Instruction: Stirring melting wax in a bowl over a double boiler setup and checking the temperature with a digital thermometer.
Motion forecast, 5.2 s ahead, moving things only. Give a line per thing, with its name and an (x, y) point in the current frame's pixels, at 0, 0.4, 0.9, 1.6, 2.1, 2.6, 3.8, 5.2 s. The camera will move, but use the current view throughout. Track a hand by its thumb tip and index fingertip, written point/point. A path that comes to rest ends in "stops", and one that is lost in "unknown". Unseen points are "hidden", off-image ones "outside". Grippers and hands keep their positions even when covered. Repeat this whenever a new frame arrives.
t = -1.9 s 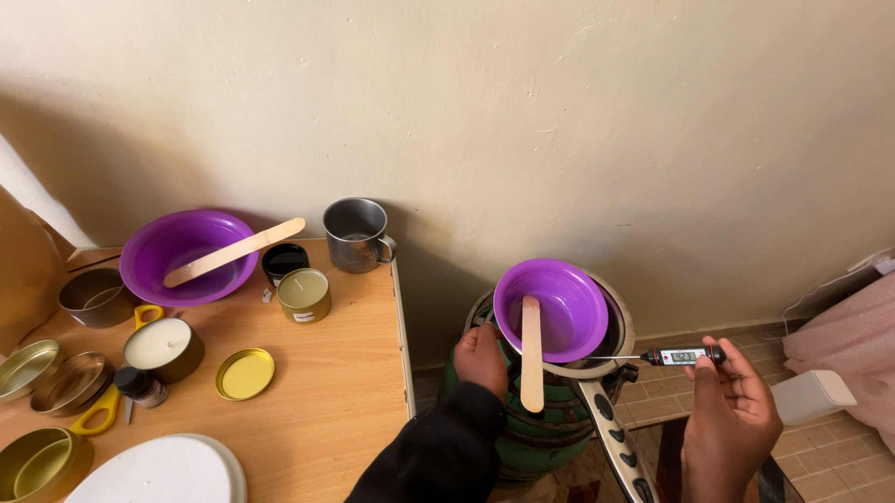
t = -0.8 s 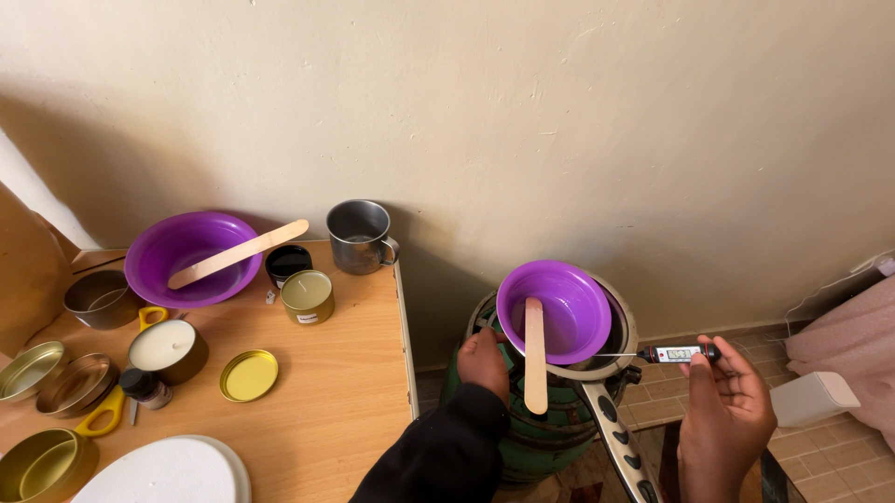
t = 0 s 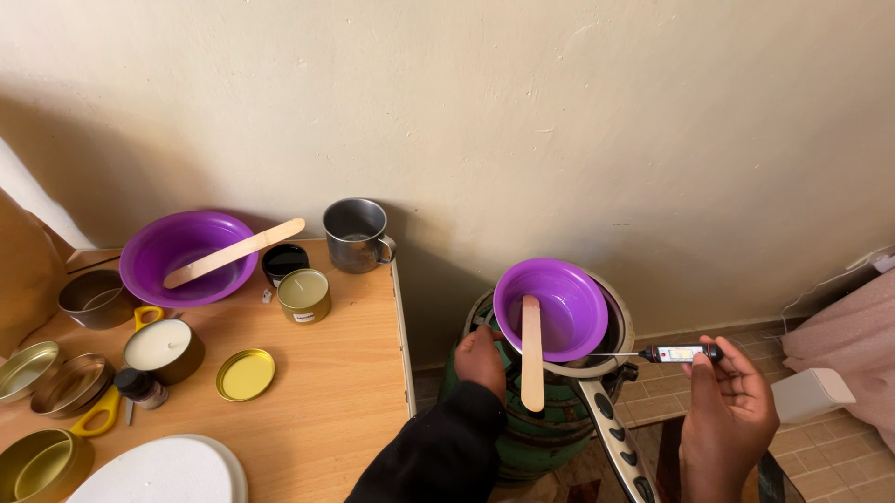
black digital probe thermometer: (671, 355) (671, 354) (670, 355) (669, 357) (670, 358) (670, 359) (667, 358) (651, 366)
right hand: (700, 355)/(721, 341) (701, 356)/(721, 341) (701, 356)/(718, 342) (697, 358)/(718, 344) (700, 360)/(719, 346) (698, 362)/(721, 346) (694, 361)/(709, 348) (670, 379)/(691, 360)

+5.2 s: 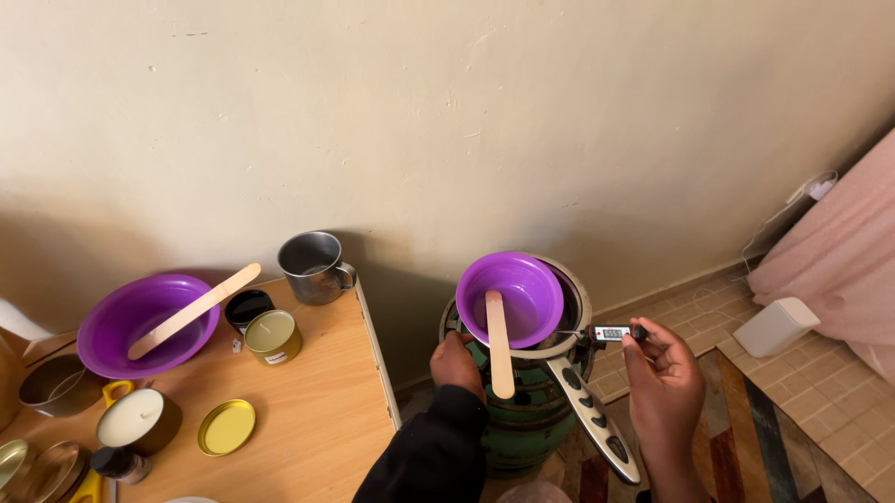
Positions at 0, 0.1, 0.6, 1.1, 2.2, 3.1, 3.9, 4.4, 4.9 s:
left hand: (457, 339)/(467, 345) (456, 339)/(467, 343) (442, 372)/(468, 377) (445, 392)/(483, 398) (594, 370)/(598, 391) (615, 382)/(612, 407) (607, 380)/(603, 406) (606, 379)/(600, 406) (610, 388)/(598, 410)
right hand: (625, 342)/(640, 321) (623, 345)/(639, 323) (625, 349)/(639, 327) (633, 347)/(644, 326) (638, 349)/(651, 335) (631, 347)/(642, 332) stops

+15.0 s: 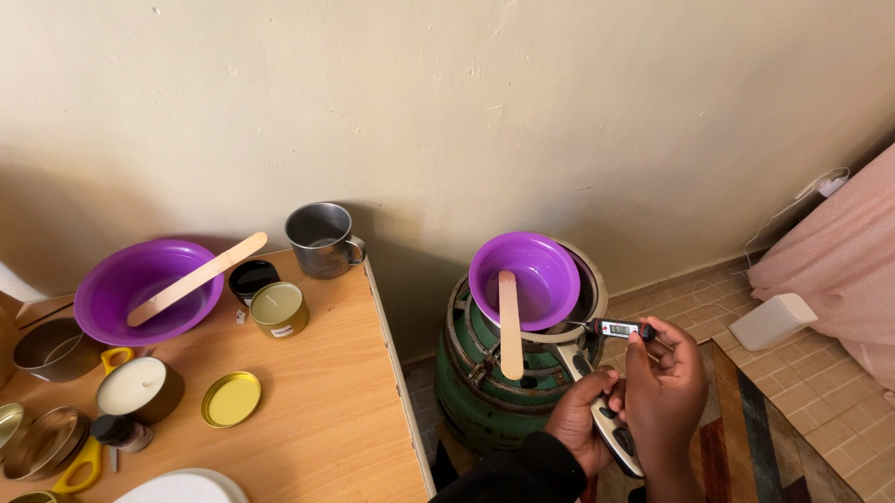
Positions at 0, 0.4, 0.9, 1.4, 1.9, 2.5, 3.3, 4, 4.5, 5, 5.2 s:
left hand: (620, 372)/(609, 403) (619, 372)/(605, 399) (607, 375)/(594, 394) (611, 373)/(599, 393) (619, 375)/(606, 398) (619, 375)/(609, 403) (619, 375)/(604, 395) (619, 374)/(608, 402) (619, 374)/(605, 398) stops

